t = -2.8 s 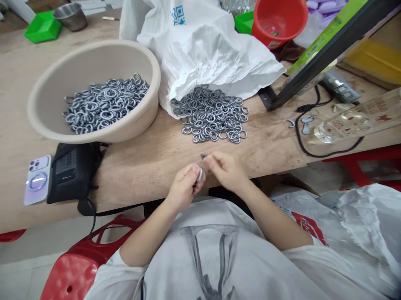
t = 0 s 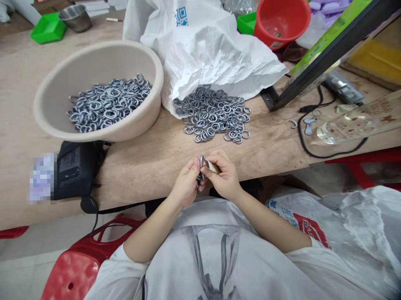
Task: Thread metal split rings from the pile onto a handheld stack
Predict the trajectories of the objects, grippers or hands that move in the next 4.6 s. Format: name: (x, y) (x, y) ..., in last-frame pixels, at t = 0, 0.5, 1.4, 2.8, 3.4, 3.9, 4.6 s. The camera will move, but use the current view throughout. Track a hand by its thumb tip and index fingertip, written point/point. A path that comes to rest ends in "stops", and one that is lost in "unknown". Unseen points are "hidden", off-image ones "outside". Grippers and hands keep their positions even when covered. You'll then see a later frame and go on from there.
small knife with pale handle: (211, 167) (215, 155) (200, 168) (215, 153) (205, 152) (210, 149) (211, 150)
stack of grey metal rings: (200, 169) (199, 171) (193, 172) (197, 172) (202, 183) hidden hidden
left hand: (200, 156)/(204, 168) (205, 159)/(201, 173) (199, 160)/(194, 172) (203, 160)/(201, 173) (207, 170)/(203, 183) (104, 82)/(112, 96) (192, 139)/(194, 136)
right hand: (200, 168)/(202, 166) (206, 160)/(207, 162) (195, 168)/(202, 177) (203, 157)/(202, 164) (205, 154)/(216, 167) (210, 149)/(219, 162) (211, 150)/(215, 161)

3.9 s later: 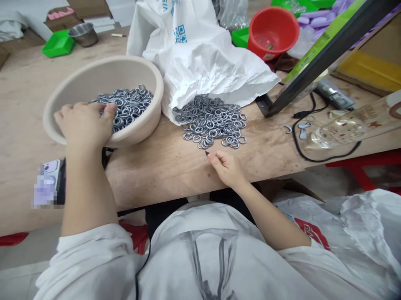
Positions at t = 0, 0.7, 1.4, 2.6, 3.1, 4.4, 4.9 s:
small knife with pale handle: (208, 154) (208, 155) (211, 151) (198, 169) (190, 144) (194, 169) (189, 147)
stack of grey metal rings: hidden hidden (198, 155) (196, 164) (180, 169) (189, 165) (177, 172)
grey metal ring: hidden hidden hidden hidden hidden (187, 148) (192, 156)
left hand: (109, 95)/(116, 107) (191, 144)/(192, 141) (199, 152)/(199, 153) (197, 156)/(194, 175) (177, 160)/(183, 162) (194, 163)/(191, 179) (179, 165)/(183, 161)
right hand: (208, 154)/(217, 166) (209, 155)/(213, 166) (200, 153)/(201, 153) (198, 166)/(204, 176) (190, 145)/(191, 143) (193, 167)/(203, 176) (189, 151)/(191, 149)

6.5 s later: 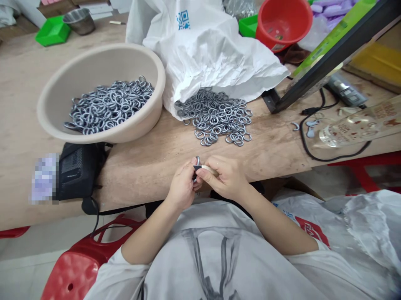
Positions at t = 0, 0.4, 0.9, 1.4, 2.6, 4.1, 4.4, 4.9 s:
small knife with pale handle: (202, 167) (214, 144) (202, 141) (208, 149) (207, 137) (211, 149) (201, 167) (205, 142)
stack of grey metal rings: (196, 167) (205, 181) (183, 171) (188, 163) (194, 176) (197, 167) (195, 166) (205, 179)
left hand: (201, 156)/(197, 172) (205, 167)/(200, 185) (185, 156)/(188, 163) (197, 157)/(196, 161) (197, 166)/(198, 185) (201, 158)/(198, 172) (200, 160)/(194, 172) (204, 168)/(198, 184)
right hand: (197, 171)/(206, 178) (210, 146)/(216, 157) (204, 144)/(205, 140) (197, 151)/(200, 161) (202, 141)/(206, 145) (205, 155)/(199, 161) (199, 170)/(204, 178) (202, 147)/(207, 160)

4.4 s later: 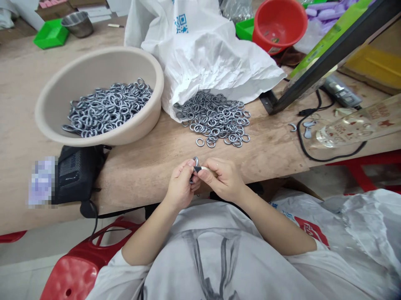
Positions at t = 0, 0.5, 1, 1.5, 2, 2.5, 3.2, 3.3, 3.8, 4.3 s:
small knife with pale handle: (200, 168) (204, 144) (202, 146) (210, 163) (203, 167) (208, 139) (208, 143) (210, 147) (213, 156) (216, 152)
stack of grey metal rings: (194, 168) (204, 180) (180, 173) (199, 170) (197, 172) (202, 184) (190, 171) (189, 170) (200, 171) (197, 174)
grey metal ring: (200, 142) (200, 142) (191, 148) hidden hidden hidden hidden hidden hidden hidden
left hand: (199, 161)/(193, 174) (203, 170)/(197, 186) (184, 159)/(189, 162) (204, 160)/(201, 168) (204, 161)/(198, 170) (205, 172)/(202, 187) (194, 155)/(193, 162) (195, 153)/(193, 162) (207, 159)/(204, 169) (204, 160)/(200, 173)
right hand: (198, 172)/(203, 180) (201, 149)/(206, 162) (193, 149)/(194, 152) (199, 167)/(198, 159) (202, 169)/(206, 178) (205, 139)/(212, 150) (206, 144)/(205, 147) (207, 148)/(207, 150) (203, 160)/(200, 164) (205, 158)/(209, 164)

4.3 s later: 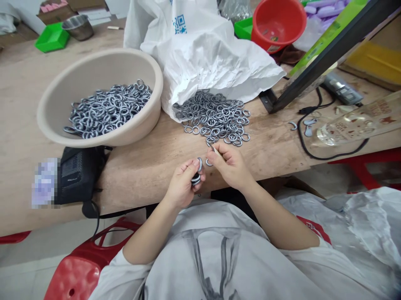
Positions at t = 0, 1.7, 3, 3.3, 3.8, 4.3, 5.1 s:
small knife with pale handle: (216, 151) (214, 154) (206, 174) (209, 140) (198, 138) (202, 156) (197, 137)
stack of grey metal rings: hidden hidden (202, 169) (206, 179) (183, 173) (192, 170) (194, 170)
left hand: (203, 159)/(200, 172) (115, 92)/(126, 95) (204, 160)/(200, 174) (207, 170)/(205, 186) (185, 159)/(186, 160) (195, 157)/(194, 173) (197, 165)/(199, 180)
right hand: (204, 157)/(208, 164) (211, 158)/(210, 154) (201, 179)/(208, 185) (208, 140)/(212, 147) (189, 142)/(195, 149) (190, 160)/(196, 165) (189, 142)/(196, 142)

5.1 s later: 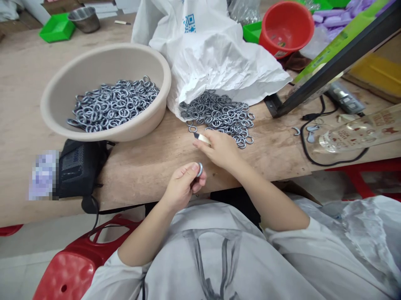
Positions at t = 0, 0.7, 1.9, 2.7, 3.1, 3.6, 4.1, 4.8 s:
small knife with pale handle: (201, 137) (204, 155) (201, 166) (208, 135) (207, 157) (202, 162) (199, 124) (206, 150)
stack of grey metal rings: (199, 170) (197, 163) (195, 164) (185, 172) (198, 171) (199, 160) (196, 176) (197, 159)
left hand: (203, 164)/(204, 180) (198, 156)/(198, 165) (199, 156)/(195, 172) (190, 154)/(189, 163) (203, 154)/(199, 170) (199, 151)/(196, 170) (202, 163)/(207, 166) (197, 153)/(197, 165)
right hand: (193, 141)/(199, 142) (196, 157)/(196, 162) (200, 168)/(206, 176) (198, 139)/(203, 146) (195, 159)/(201, 160) (201, 165)/(206, 174) (193, 131)/(199, 124) (196, 158)/(194, 148)

